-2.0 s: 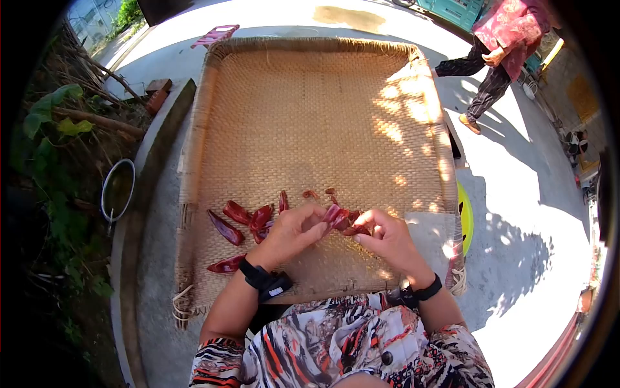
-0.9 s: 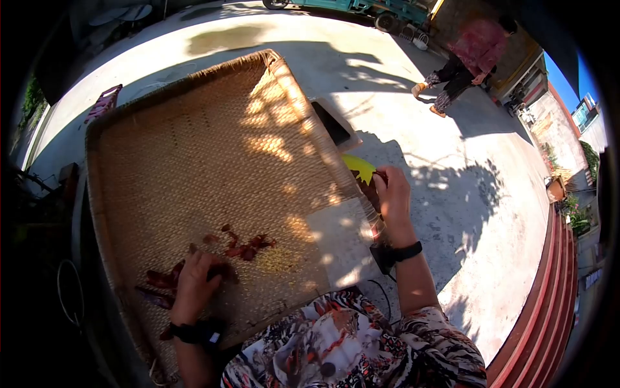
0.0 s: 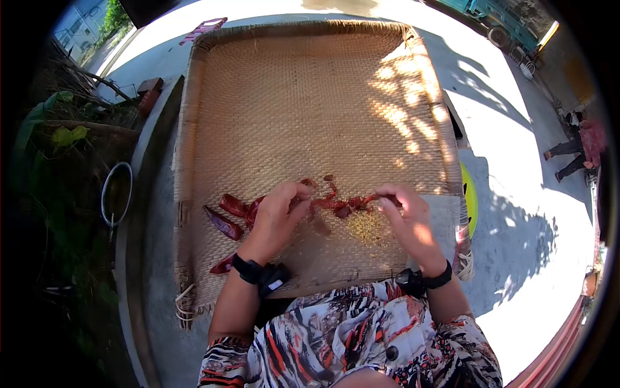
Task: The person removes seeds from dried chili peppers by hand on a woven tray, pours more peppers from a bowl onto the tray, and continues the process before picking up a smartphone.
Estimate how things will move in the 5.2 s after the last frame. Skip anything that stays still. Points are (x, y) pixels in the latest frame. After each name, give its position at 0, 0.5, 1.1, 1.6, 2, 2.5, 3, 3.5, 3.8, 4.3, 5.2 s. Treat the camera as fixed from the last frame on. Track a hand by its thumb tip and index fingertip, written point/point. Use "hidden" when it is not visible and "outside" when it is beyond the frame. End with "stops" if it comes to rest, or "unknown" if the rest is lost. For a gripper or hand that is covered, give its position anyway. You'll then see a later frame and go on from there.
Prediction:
dried red chili piece: (358, 203) (358, 203) (345, 204) (477, 174) hidden hidden hidden hidden hidden hidden hidden
small dried red chili: (298, 201) (301, 198) (302, 202) (308, 197) (319, 207) (452, 168) hidden hidden hidden hidden hidden
short dried red chili: (234, 206) (234, 206) (234, 206) (234, 206) (234, 206) (225, 202) (233, 192) (318, 208) (447, 168) hidden hidden
glossy dried red chili: (255, 212) (255, 212) (255, 212) (255, 212) (255, 212) (267, 205) (280, 198) (294, 190) (284, 185) (265, 183) (317, 219)
left hand: (308, 204)/(306, 193) (300, 211)/(301, 181) (297, 208)/(300, 197) (304, 202)/(304, 196) (318, 209)/(315, 203) (273, 198)/(261, 185) (260, 216)/(254, 203) (311, 219)/(301, 210) (295, 202)/(281, 199) (269, 198)/(259, 180) (276, 204)/(289, 188)
right hand: (384, 202)/(380, 193) (385, 211)/(387, 189) (345, 211)/(342, 198) (471, 180)/(478, 167) (315, 216)/(314, 190) (456, 176)/(457, 167) (416, 189)/(420, 169) (323, 206)/(320, 196) (458, 175)/(457, 167) (410, 183)/(412, 171) (338, 223)/(332, 200)

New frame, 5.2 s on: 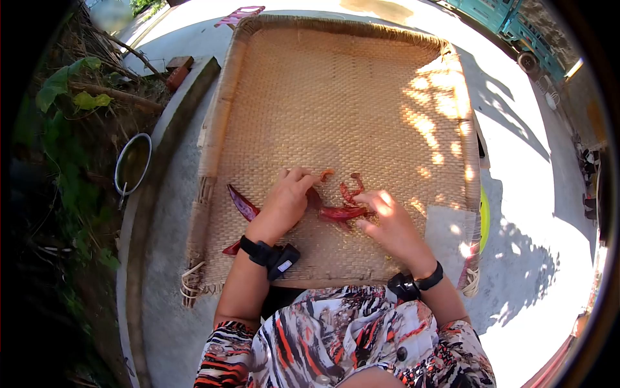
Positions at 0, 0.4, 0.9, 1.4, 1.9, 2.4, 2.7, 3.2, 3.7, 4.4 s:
glossy dried red chili: (342, 213) (409, 181) hidden hidden hidden hidden hidden hidden hidden hidden
tapered dried red chili: (313, 198) (322, 176) (349, 203) (489, 198) hidden hidden hidden hidden hidden hidden
broad dark red chili: hidden (302, 214) (302, 212) (301, 210) (317, 203) (326, 200) (327, 200) (328, 200) (336, 203) (502, 200)
bunch of red chili scraps: (350, 191) (350, 191) (350, 191) (350, 191) (348, 192) (349, 197) (370, 190) (363, 216) (357, 207) (505, 206)
pointed dried red chili: (232, 248) (232, 248) (232, 248) (232, 248) (232, 248) (232, 248) (232, 248) (232, 248) (232, 248) (264, 243)
left hand: (301, 193)/(317, 180) (312, 185)/(313, 173) (340, 211)/(339, 198) (305, 210)/(292, 197) (322, 203)/(317, 197) (327, 193)/(325, 192) (323, 193)/(323, 183) (327, 198)/(331, 185) (338, 198)/(340, 188) (267, 241)/(254, 223)
right hand: (361, 220)/(358, 197) (422, 199)/(425, 190) (379, 212)/(381, 192) (488, 200)/(495, 188) (351, 204)/(356, 188) (354, 200)/(356, 191) (367, 197)/(370, 187) (362, 223)/(363, 214) (345, 214)/(347, 193) (502, 202)/(504, 193)

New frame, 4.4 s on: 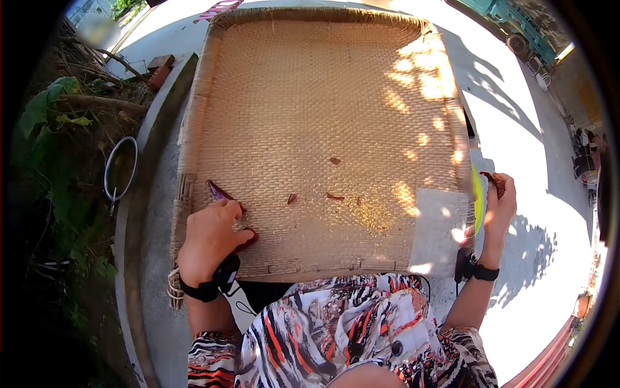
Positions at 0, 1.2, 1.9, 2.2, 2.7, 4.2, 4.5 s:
yellow-green plastic bowl: (477, 200) (477, 200) (477, 200) (477, 200) (477, 200) (482, 202) (502, 202)
heap of dried red chilies: hidden hidden hidden (478, 198) (478, 198) (478, 203) (497, 204)
long purple-red chili: (224, 197) (221, 207) (419, 173) (500, 172) hidden hidden hidden
pointed dried red chili: (246, 239) (478, 189) hidden hidden hidden hidden hidden
left hand: (249, 235)/(235, 219) (234, 212)/(237, 206) (321, 210)/(322, 189) (307, 213)/(311, 198) (297, 206)/(301, 199) (310, 196)/(308, 157) (310, 198)/(309, 157)
right hand: (494, 183)/(496, 174) (494, 184)/(502, 176) (418, 182)/(420, 160) (495, 178)/(503, 166) (428, 299)/(428, 296) (464, 246)/(457, 241) (497, 252)/(497, 242)

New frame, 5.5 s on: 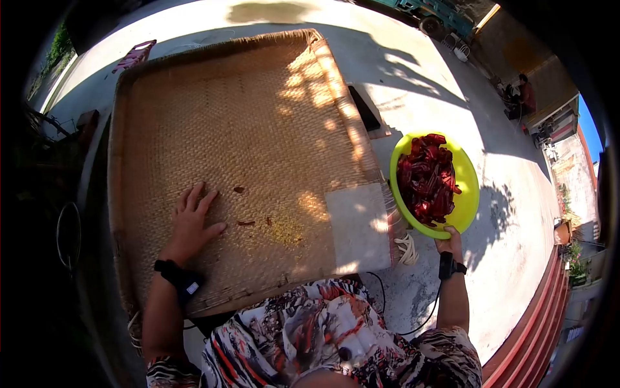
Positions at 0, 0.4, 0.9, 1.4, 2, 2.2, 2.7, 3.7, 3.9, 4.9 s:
yellow-green plastic bowl: (434, 185) (449, 119) (263, 75) (316, 29) (441, 189) (410, 199) (399, 187) stops
heap of dried red chilies: (427, 179) (438, 106) (242, 117) (214, 186) stops
wrinkled dried red chili: hidden hidden hidden hidden (149, 268) (149, 268) (156, 259) (248, 216) (253, 220) (264, 203)
left hand: (221, 229)/(212, 193) (219, 227)/(212, 192) (223, 227)/(212, 193) (203, 245)/(204, 217) (134, 277)/(122, 268) (148, 294)/(136, 286) (157, 266)/(156, 257) (246, 222)/(240, 212) (253, 223)/(246, 210) (240, 202)/(241, 199)
right hand: (445, 227)/(443, 218) (475, 182)/(467, 172) (349, 132)/(357, 86) (386, 114)/(402, 97) (443, 224)/(437, 219) (413, 246)/(405, 244) (396, 234)/(388, 234) (446, 223)/(444, 222) (452, 200)/(457, 189) (271, 212)/(267, 186)

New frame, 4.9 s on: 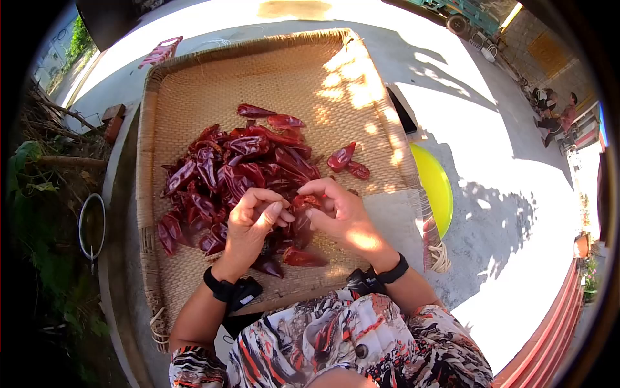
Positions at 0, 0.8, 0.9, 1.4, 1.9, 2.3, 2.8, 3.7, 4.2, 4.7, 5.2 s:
pair of dried red chilies: (347, 161) (340, 159) (337, 165) (291, 220) (423, 167) (439, 169) hidden hidden hidden hidden hidden
shiny dried red chili: (341, 207) (341, 207) (341, 207) (341, 207) (341, 207) (341, 207) (333, 214) (427, 172) hidden hidden hidden
orange-red dried chili: (303, 258) (303, 258) (303, 258) (303, 258) (303, 258) (303, 258) (303, 258) (303, 258) (304, 252) (358, 190) hidden
left hand: (280, 204)/(280, 200) (272, 213)/(278, 196) (273, 213)/(279, 197) (277, 214)/(279, 207) (255, 198)/(255, 187) (251, 190)/(238, 167) (268, 204)/(264, 189) (290, 226)/(289, 217) (295, 258)/(293, 245) (294, 229)/(295, 217) (294, 231)/(294, 221)
right hand: (311, 214)/(307, 187) (349, 173)/(343, 150) (348, 175)/(342, 153) (298, 234)/(289, 203) (420, 181)/(430, 161) (436, 173)/(446, 158) (344, 216)/(330, 198) (437, 175)/(436, 159) (433, 175)/(439, 161) (368, 201)/(365, 190) (338, 231)/(327, 213)

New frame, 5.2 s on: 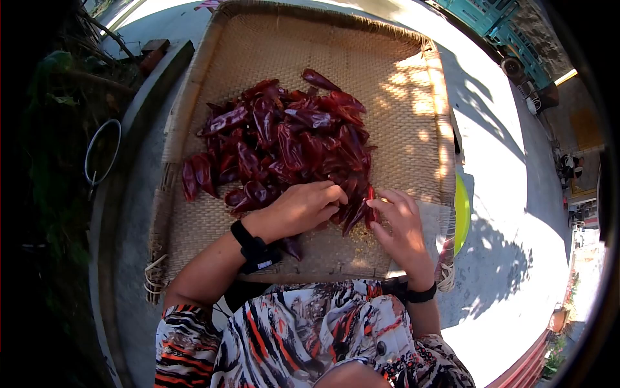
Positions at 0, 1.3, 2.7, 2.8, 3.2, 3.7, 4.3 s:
long dried red chili: (355, 216) (385, 194) (485, 193) hidden hidden hidden hidden
small dried red chili: hidden hidden (355, 181) (355, 182) (360, 189) (446, 189) hidden
left hand: (337, 210)/(341, 201) (337, 233)/(345, 217) (348, 222)/(350, 209) (349, 219)/(349, 206) (352, 198)/(357, 187) (334, 166)/(329, 138) (339, 177)/(340, 142)
right hand: (378, 223)/(375, 202) (385, 207)/(391, 186) (495, 207)/(508, 196) (477, 201)/(489, 185) (391, 199)/(394, 184) (443, 203)/(453, 186) (452, 182)/(464, 167)

